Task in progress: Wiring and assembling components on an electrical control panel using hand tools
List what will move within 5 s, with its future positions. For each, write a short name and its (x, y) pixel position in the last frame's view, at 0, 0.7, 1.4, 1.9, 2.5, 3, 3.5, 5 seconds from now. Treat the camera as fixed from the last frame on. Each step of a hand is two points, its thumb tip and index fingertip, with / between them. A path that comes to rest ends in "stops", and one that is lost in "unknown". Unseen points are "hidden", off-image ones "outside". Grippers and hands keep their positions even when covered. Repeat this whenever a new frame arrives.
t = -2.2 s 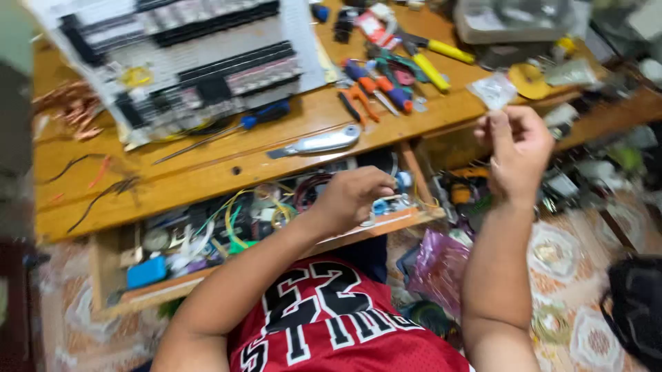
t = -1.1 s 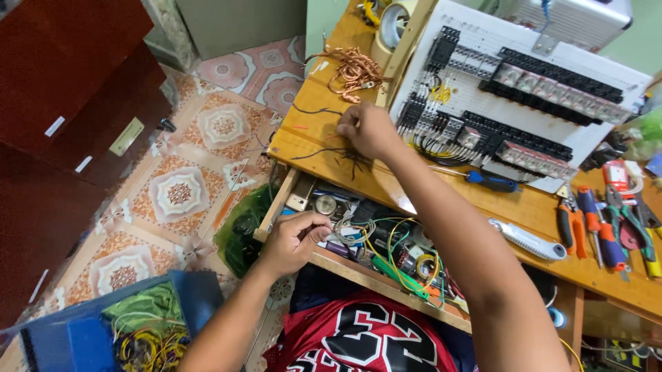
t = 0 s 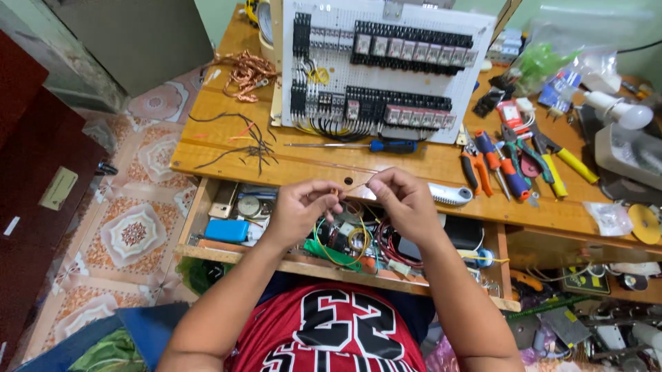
long yellow wire: (471, 258) (476, 267) (475, 271) (463, 245) (471, 222) (473, 221) stops
left hand: (338, 197)/(341, 185) (356, 199)/(348, 181) (355, 187)/(350, 174) (361, 189)/(344, 165) (369, 196)/(375, 184) (380, 183)/(383, 180) (395, 177)/(396, 182) (384, 176)/(388, 176)
right hand: (372, 185)/(367, 185) (373, 209)/(371, 207) (366, 217)/(361, 214) (371, 203)/(366, 202) (380, 183)/(378, 180) (389, 176)/(388, 179) (397, 177)/(396, 184) (395, 180)/(394, 179)

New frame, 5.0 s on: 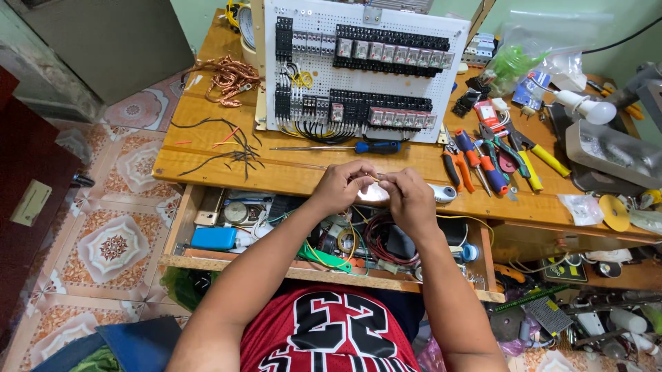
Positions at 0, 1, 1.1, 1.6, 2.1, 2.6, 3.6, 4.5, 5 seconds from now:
long yellow wire: (463, 217) (483, 219) (483, 219) (471, 216) (378, 164) (381, 163) (401, 146) (436, 141) (438, 143)
left hand: (372, 177)/(375, 177) (368, 174)/(368, 174) (370, 175)/(371, 173) (371, 180)/(369, 178) (330, 134)/(326, 140) (210, 115)/(211, 125) (326, 168)/(324, 167) (323, 171)/(322, 170) (320, 174)/(318, 170)
right hand: (383, 180)/(382, 180) (377, 180)/(378, 178) (377, 180)/(378, 178) (377, 182)/(375, 183) (427, 189)/(425, 188) (548, 198)/(547, 198) (427, 156)/(410, 145) (337, 173)/(337, 173) (362, 169)/(359, 161)

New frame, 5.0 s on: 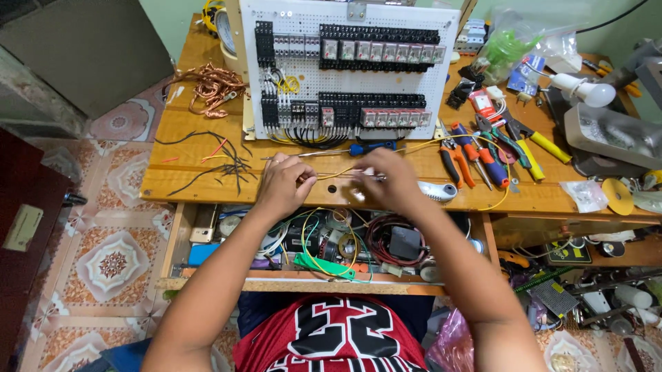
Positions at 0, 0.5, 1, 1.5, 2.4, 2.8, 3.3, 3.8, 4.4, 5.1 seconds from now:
long yellow wire: (434, 142) (422, 146) (428, 148) (431, 149) (429, 149) (428, 149) (420, 152) (415, 152) (417, 152) (424, 150)
silver utility knife: (426, 190) (396, 186) (370, 178) (370, 180) (366, 178) (363, 177) (355, 175) (348, 175) (351, 177) (354, 174)
left hand: (315, 182)/(313, 178) (313, 177)/(311, 175) (312, 177)/(310, 175) (311, 179)/(309, 177) (305, 176)/(309, 176) (304, 175)/(308, 177) stops
right hand: (358, 175)/(354, 167) (397, 193)/(394, 175) (357, 177)/(348, 164) (345, 184)/(344, 177) (340, 185)/(330, 177) (336, 185)/(329, 180) (333, 181)/(326, 175) (333, 184)/(323, 181) stops

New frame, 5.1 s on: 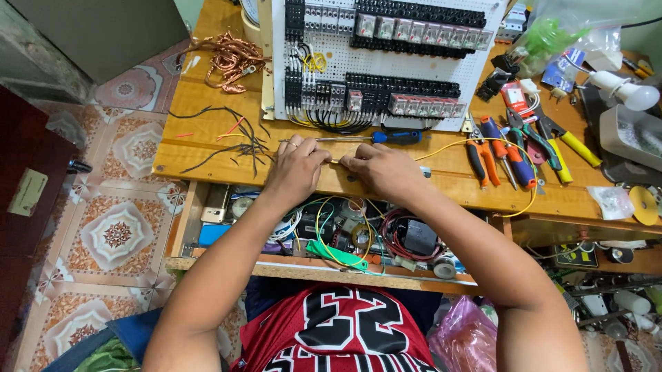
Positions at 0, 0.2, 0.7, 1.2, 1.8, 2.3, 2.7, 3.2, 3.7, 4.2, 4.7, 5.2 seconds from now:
right hand: (358, 172)/(350, 169) (359, 173)/(349, 167) (357, 175)/(343, 164) (353, 169)/(345, 166) (352, 169)/(346, 166) (355, 173)/(350, 167) (352, 169)/(355, 164) (354, 164)/(356, 161) (352, 167)/(356, 164) (350, 165)/(353, 160) (348, 166)/(347, 160) (345, 166)/(342, 161)

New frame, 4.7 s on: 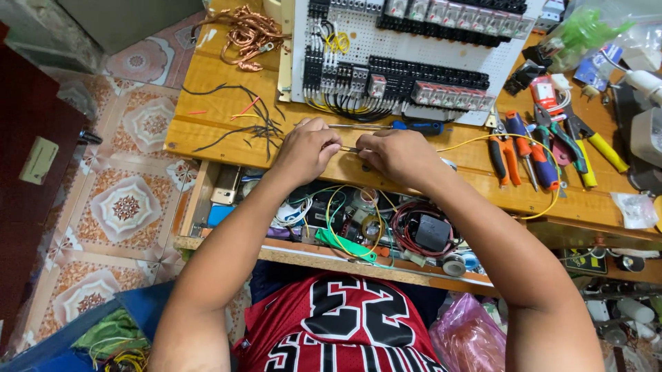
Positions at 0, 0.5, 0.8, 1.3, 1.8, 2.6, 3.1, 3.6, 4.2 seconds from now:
long yellow wire: (476, 139) (474, 139) (473, 139) (476, 138) (478, 138) (480, 137) (486, 136) (489, 136) (483, 137)

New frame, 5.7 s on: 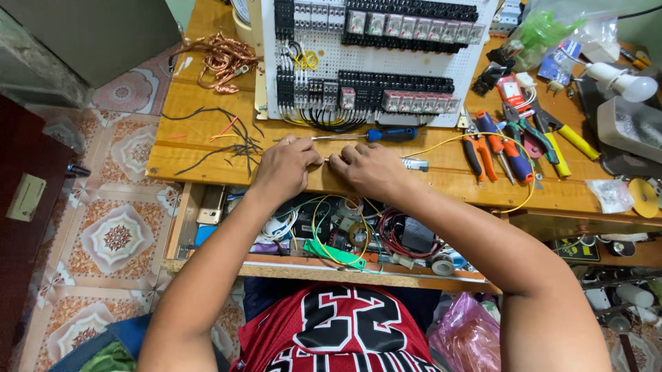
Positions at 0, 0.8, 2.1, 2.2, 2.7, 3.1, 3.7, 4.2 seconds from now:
left hand: (303, 164)/(315, 166) (303, 164)/(314, 168) (324, 159)/(325, 152) (326, 160)/(325, 155) (327, 157)/(325, 159) stops
right hand: (346, 170)/(336, 158) (344, 168)/(344, 164) (345, 163)/(348, 159) stops

